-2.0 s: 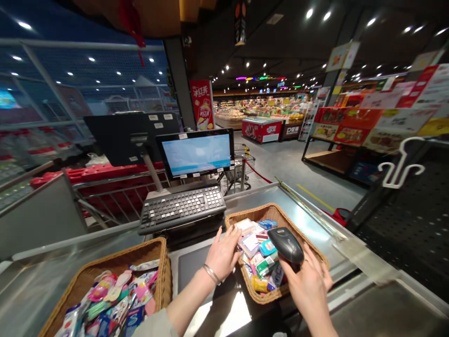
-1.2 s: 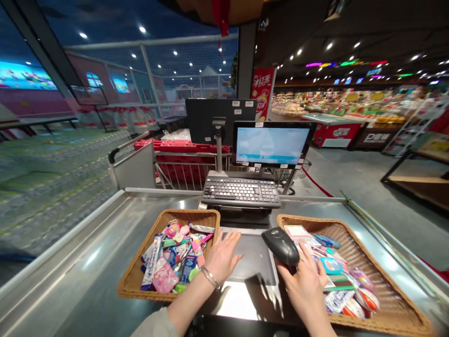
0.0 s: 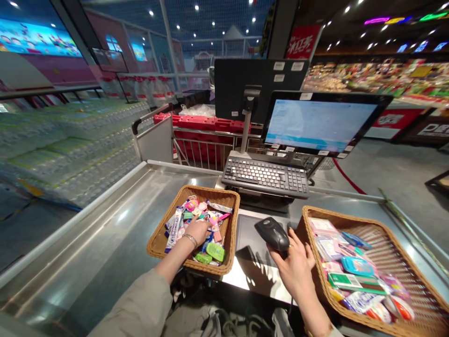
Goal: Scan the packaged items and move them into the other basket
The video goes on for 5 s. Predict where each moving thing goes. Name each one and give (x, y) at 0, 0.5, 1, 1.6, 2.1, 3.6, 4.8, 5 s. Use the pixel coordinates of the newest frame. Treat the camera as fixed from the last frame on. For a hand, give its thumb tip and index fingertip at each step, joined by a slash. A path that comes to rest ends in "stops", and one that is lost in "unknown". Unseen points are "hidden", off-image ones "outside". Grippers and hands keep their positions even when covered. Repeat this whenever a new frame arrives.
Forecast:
black handheld barcode scanner: (272, 235) (271, 234) (272, 234) (274, 235) (275, 235) (275, 235) (265, 243) (264, 242)
small lime-green candy container: (216, 251) (216, 251) (219, 245) (223, 227) (233, 228) (236, 221) (243, 217) (244, 216)
left hand: (210, 234)/(213, 230) (213, 255)/(212, 245) (214, 248)/(214, 242) (213, 226)/(218, 222) (221, 227)/(227, 223) (233, 223)/(237, 217) (232, 222)/(242, 215) (234, 222)/(243, 215)
right hand: (273, 248)/(274, 241) (272, 247)/(273, 241) (274, 248)/(275, 242) (275, 249)/(276, 240) (277, 248)/(278, 241) (277, 249)/(276, 240) (271, 258)/(267, 247) (270, 257)/(267, 248)

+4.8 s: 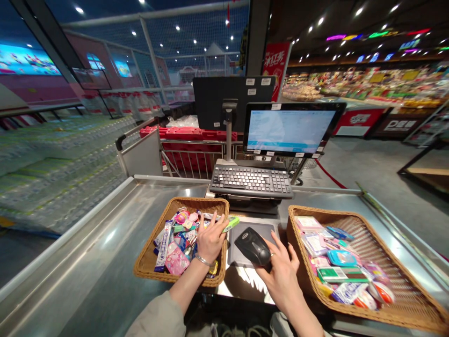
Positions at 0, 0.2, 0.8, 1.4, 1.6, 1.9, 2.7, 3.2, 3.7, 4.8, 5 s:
black handheld barcode scanner: (253, 247) (253, 247) (253, 246) (262, 244) (270, 244) (287, 243) (353, 255) (390, 267) (401, 277) (265, 234) (258, 236)
small lime-green candy container: (231, 224) (232, 223) (232, 222) (237, 221) (242, 219) (253, 219) (290, 221) (312, 228) (329, 237) stops
left hand: (222, 230)/(230, 222) (222, 230)/(230, 222) (224, 229)/(232, 222) (229, 227)/(237, 220) (235, 226)/(244, 219) (245, 225)/(256, 218) (289, 225)/(302, 219) (311, 231)/(330, 226) (321, 240)/(336, 222) (220, 243)/(222, 227) (205, 242)/(209, 229)
right hand: (259, 262)/(255, 251) (259, 261)/(256, 252) (260, 261)/(255, 249) (269, 261)/(264, 247) (277, 260)/(273, 247) (292, 258)/(290, 244) (353, 269)/(352, 260) (387, 281)/(391, 272) (394, 288)/(400, 280) (267, 245)/(267, 237) (260, 249)/(260, 241)

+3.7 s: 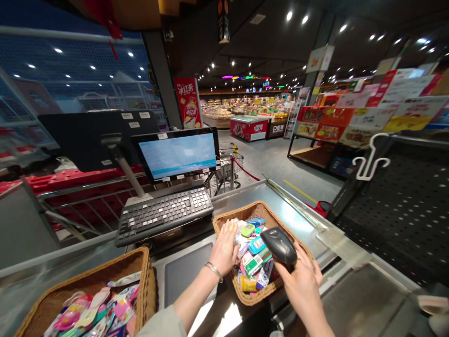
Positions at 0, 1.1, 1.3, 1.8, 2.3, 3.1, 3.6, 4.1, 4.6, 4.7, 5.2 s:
black handheld barcode scanner: (279, 246) (182, 274) (177, 280) (175, 289) (179, 287) (180, 287) (176, 289) (174, 294) (169, 301) stops
blue and red candy stick pack: hidden hidden hidden outside outside (98, 331) (123, 303) (135, 303) (138, 302) (138, 300) (135, 300)
left hand: (235, 245)/(238, 224) (129, 326)/(132, 296) outside/(116, 312) outside outside outside/(93, 329) (105, 319)/(113, 305) (122, 320)/(123, 310) (115, 323)/(124, 309) (115, 323)/(123, 308) (109, 318)/(122, 303)
right hand: (277, 259)/(281, 249) (183, 288)/(187, 275) (178, 297)/(182, 285) (178, 307)/(181, 293) (181, 305)/(185, 293) (183, 305)/(186, 293) (180, 308)/(182, 295) (181, 311)/(180, 297) (177, 317)/(173, 304) stops

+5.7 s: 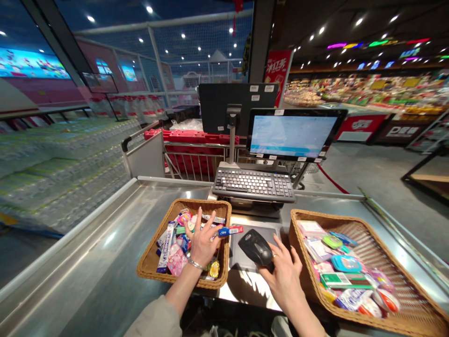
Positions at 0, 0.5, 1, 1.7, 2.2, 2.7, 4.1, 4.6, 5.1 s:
black handheld barcode scanner: (256, 249) (257, 248) (263, 247) (280, 246) (301, 250) (326, 254) (403, 275) (393, 268) (350, 251)
blue and red candy stick pack: (230, 230) (231, 230) (235, 229) (249, 227) (267, 227) (285, 229) (325, 228) stops
left hand: (220, 232)/(223, 228) (220, 232)/(223, 228) (224, 230)/(228, 226) (239, 227)/(244, 225) (258, 226)/(263, 223) (278, 225)/(285, 223) (328, 230)/(336, 224) (328, 234)/(325, 220) (309, 238)/(299, 219)
right hand: (264, 264)/(259, 254) (264, 263)/(260, 253) (271, 262)/(266, 249) (287, 263)/(283, 250) (310, 268)/(305, 254) (333, 271)/(328, 259) (402, 284)/(402, 283) (392, 278)/(393, 275) (349, 262)/(349, 257)

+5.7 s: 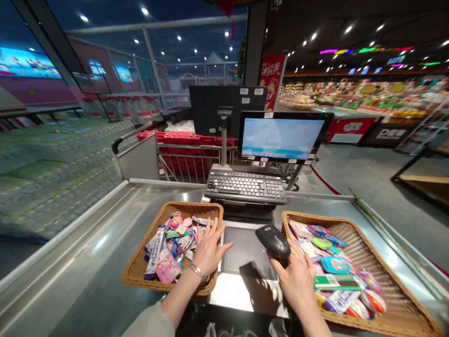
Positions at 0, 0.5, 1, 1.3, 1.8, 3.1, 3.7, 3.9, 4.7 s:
black handheld barcode scanner: (273, 242) (255, 244) (253, 243) (255, 242) (257, 242) (259, 247) (258, 245) (257, 245) (251, 249)
pink candy tube pack: (202, 243) (202, 243) (202, 243) (202, 243) (202, 243) (194, 253) (199, 231) (200, 225) (220, 229)
left hand: (228, 244)/(225, 226) (197, 245)/(200, 231) (201, 246)/(203, 232) (198, 249)/(201, 238) (195, 243)/(196, 243) (186, 254)/(191, 247) (191, 234)/(196, 227) (192, 230)/(195, 222) (214, 237)/(213, 228)
right hand: (273, 255)/(275, 248) (255, 257)/(256, 252) (252, 255)/(255, 252) (254, 254)/(258, 252) (256, 254)/(259, 251) (259, 259)/(261, 254) (258, 258)/(260, 253) (258, 258)/(260, 253) (254, 265)/(254, 257)

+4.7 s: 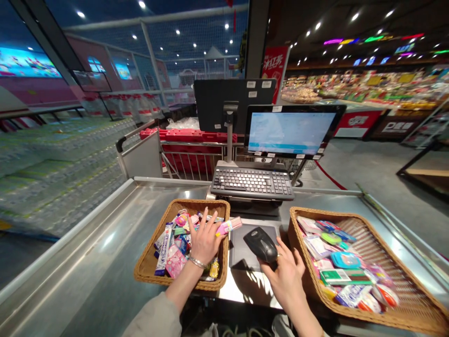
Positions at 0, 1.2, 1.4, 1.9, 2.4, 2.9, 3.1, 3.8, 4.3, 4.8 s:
black handheld barcode scanner: (261, 244) (258, 247) (258, 246) (268, 244) (290, 247) (319, 254) (332, 257) (385, 268) (422, 284) (442, 296)
pink candy tube pack: (229, 226) (237, 223) (238, 222) (246, 221) (266, 222) (292, 227) (304, 230) (338, 237) (357, 243) (368, 245)
left hand: (223, 233)/(221, 225) (230, 230)/(230, 223) (231, 229)/(230, 222) (238, 227)/(238, 220) (257, 228)/(257, 220) (280, 231)/(281, 224) (289, 232)/(291, 225) (324, 242)/(322, 233) (342, 246)/(341, 238) (362, 248)/(357, 231)
right hand: (265, 261)/(264, 253) (263, 262)/(261, 254) (264, 261)/(261, 254) (273, 259)/(272, 248) (296, 263)/(294, 250) (320, 269)/(320, 259) (334, 273)/(335, 263) (386, 279)/(383, 272) (417, 288)/(413, 287) (437, 300)/(433, 299)

